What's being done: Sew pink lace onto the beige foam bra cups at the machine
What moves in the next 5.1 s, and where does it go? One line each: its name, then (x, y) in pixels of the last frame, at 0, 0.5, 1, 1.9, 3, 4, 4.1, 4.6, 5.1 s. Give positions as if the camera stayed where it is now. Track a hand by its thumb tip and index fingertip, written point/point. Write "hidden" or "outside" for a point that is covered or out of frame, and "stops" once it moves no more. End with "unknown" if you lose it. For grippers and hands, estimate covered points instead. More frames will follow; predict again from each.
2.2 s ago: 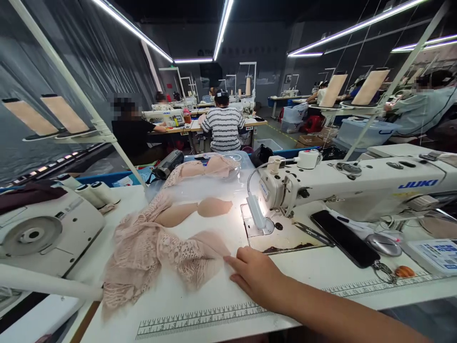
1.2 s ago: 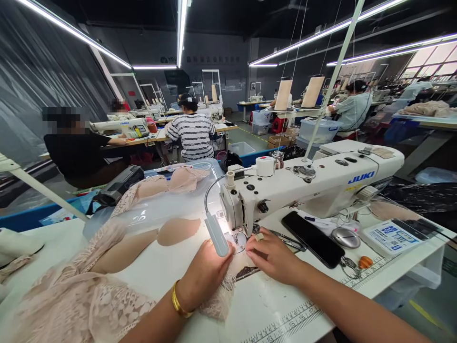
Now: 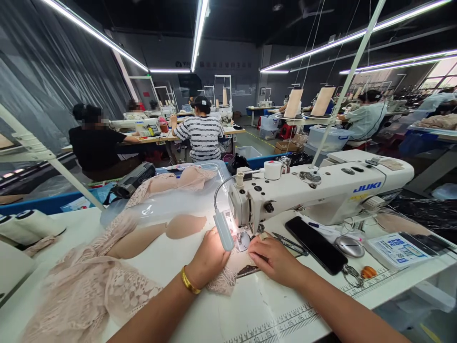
beige foam bra cup with pink lace: (227, 272) (205, 312) outside outside outside (236, 325) (236, 322) (247, 292) (247, 284)
dark metal thread snips: (291, 245) (269, 251) (248, 271) (292, 255) stops
left hand: (234, 240)/(238, 245) (213, 270)/(219, 277) (213, 295)/(215, 288) outside (217, 291)/(222, 293) (231, 284)/(232, 275) (229, 283)/(232, 272) (238, 297)/(239, 305) (236, 285)/(238, 298)
right hand: (253, 251)/(252, 259) (273, 252)/(272, 260) (252, 268)/(255, 276) outside (248, 328)/(249, 276) (252, 314)/(252, 265) (251, 334)/(253, 261) (252, 253)/(247, 262) (255, 250)/(244, 253)

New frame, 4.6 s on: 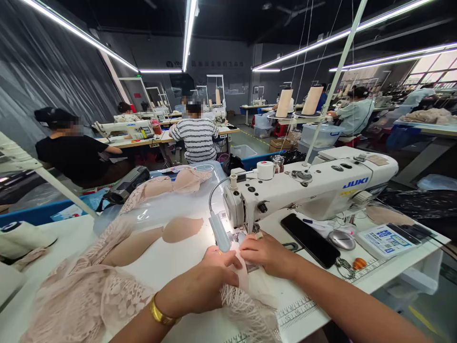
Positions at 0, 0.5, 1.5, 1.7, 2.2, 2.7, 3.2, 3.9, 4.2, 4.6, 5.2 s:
beige foam bra cup with pink lace: (244, 291) (240, 270) (232, 270) (226, 296) outside hidden hidden hidden hidden hidden hidden
thin pale sewing thread: hidden hidden hidden hidden hidden (232, 209) (228, 212) (237, 244) (250, 242) (237, 280) (248, 240)
left hand: (236, 296)/(237, 304) (234, 285)/(235, 297) (231, 270)/(236, 278) (227, 270)/(229, 278) (205, 250)/(213, 248) (236, 211)/(239, 213) (230, 215)/(228, 227) (231, 261)/(231, 269) (244, 261)/(241, 271) outside (230, 231)/(238, 236)
right hand: (249, 252)/(244, 261) (251, 248)/(241, 252) (258, 249)/(242, 252) (256, 249)/(240, 253) (252, 252)/(241, 255) (252, 250)/(241, 253) (252, 250)/(242, 254) (256, 245)/(247, 250) (261, 237)/(254, 244) (263, 258)/(252, 256) (264, 252)/(254, 250)

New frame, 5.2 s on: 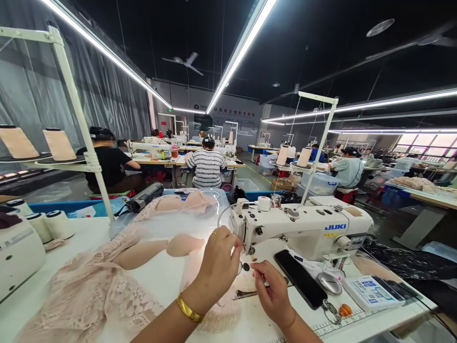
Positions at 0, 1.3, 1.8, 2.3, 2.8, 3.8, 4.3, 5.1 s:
dark metal thread snips: (282, 278) (282, 278) (282, 278) (282, 278) (282, 278) (282, 278) (282, 278) (267, 281)
thin pale sewing thread: (247, 257) (240, 258) (245, 260) (247, 263) (245, 266) (234, 246) (262, 284) (258, 293)
left hand: (235, 246)/(240, 252) (228, 244)/(232, 251) (229, 261)/(239, 259) (225, 247)/(228, 255) (242, 255)/(243, 253) (213, 246)/(205, 253) (253, 293)/(254, 291) (249, 298)/(259, 303)
right hand: (259, 272)/(251, 267) (250, 275)/(242, 261) (257, 272)/(249, 265) (259, 273)/(252, 267) (246, 281)/(242, 285) (263, 249)/(257, 252) (313, 261)/(304, 252) (275, 279)/(267, 281)

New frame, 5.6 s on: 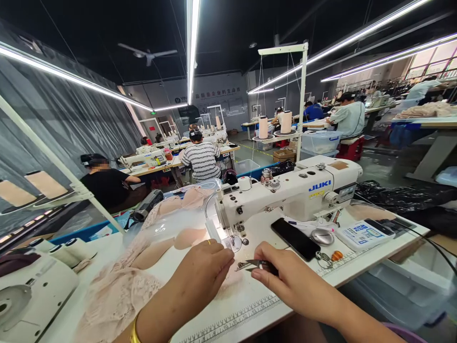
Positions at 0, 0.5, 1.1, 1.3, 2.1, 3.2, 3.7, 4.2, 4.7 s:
dark metal thread snips: (256, 265) (262, 253) (273, 247) stops
thin pale sewing thread: (236, 256) (235, 253) (235, 242) (232, 228) (225, 209) (227, 209) (225, 209) (229, 207) (237, 245)
left hand: (230, 259)/(230, 270) (232, 255)/(234, 264) (232, 243)/(233, 249) (216, 234)/(216, 236) (220, 217)/(215, 214) (221, 216)/(218, 215) (221, 216)/(218, 215) (216, 212)/(212, 215) (228, 264)/(228, 277)
right hand: (255, 269)/(260, 268) (261, 255)/(261, 253) (238, 245)/(237, 251) (244, 229)/(242, 237) (239, 204)/(235, 214) (241, 203)/(238, 217) (237, 204)/(237, 217) (244, 220)/(234, 210) (257, 239)/(251, 240)

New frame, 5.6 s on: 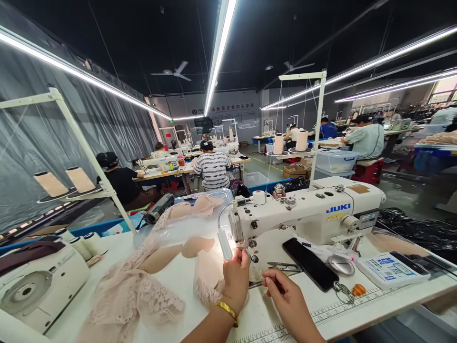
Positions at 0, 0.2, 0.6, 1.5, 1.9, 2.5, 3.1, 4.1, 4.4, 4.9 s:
dark metal thread snips: (284, 268) (284, 268) (284, 268) (284, 268) (284, 268) (255, 259) (282, 266) (276, 261) stops
thin pale sewing thread: (244, 253) (238, 260) (236, 259) (252, 259) (248, 284) (241, 258) (249, 276) (236, 264) (240, 258) (239, 257)
left hand: (247, 250)/(241, 265) (240, 255)/(229, 275) (235, 255)/(225, 269) (252, 250)/(239, 267) (241, 292)/(250, 285) (235, 260)/(241, 259) (244, 275)/(248, 285) (235, 258)/(231, 263) (235, 257)/(230, 263) (235, 256)/(236, 266)
right hand: (266, 277)/(262, 280) (267, 277)/(262, 281) (265, 280)/(261, 282) (263, 276)/(261, 278) (249, 292)/(251, 305) (255, 260)/(259, 269) (285, 261)/(283, 268) (246, 334)/(236, 314) (246, 254)/(250, 256) unknown

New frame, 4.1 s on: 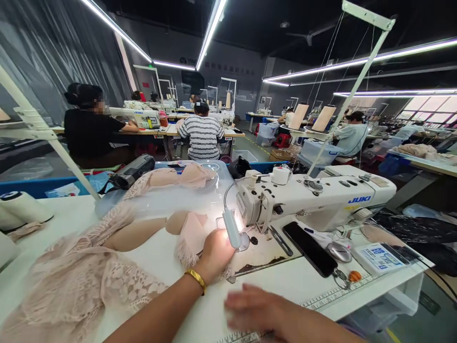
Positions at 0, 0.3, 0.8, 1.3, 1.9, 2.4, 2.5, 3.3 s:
beige foam bra cup with pink lace: (194, 241) (194, 241) (194, 241) (194, 241) (194, 241) (194, 241) (194, 241) (205, 242)
thin pale sewing thread: (234, 246) (240, 239) (237, 238) (238, 237) (237, 236) (235, 236) (236, 236) (266, 230)
left hand: (233, 239)/(229, 245) (232, 238)/(227, 245) (232, 236)/(233, 247) (231, 238)/(230, 246) (231, 238)/(233, 248) (232, 237)/(231, 246) (232, 237)/(231, 246) (195, 271)/(199, 280)
right hand: (252, 330)/(237, 304) (250, 237)/(251, 238) unknown

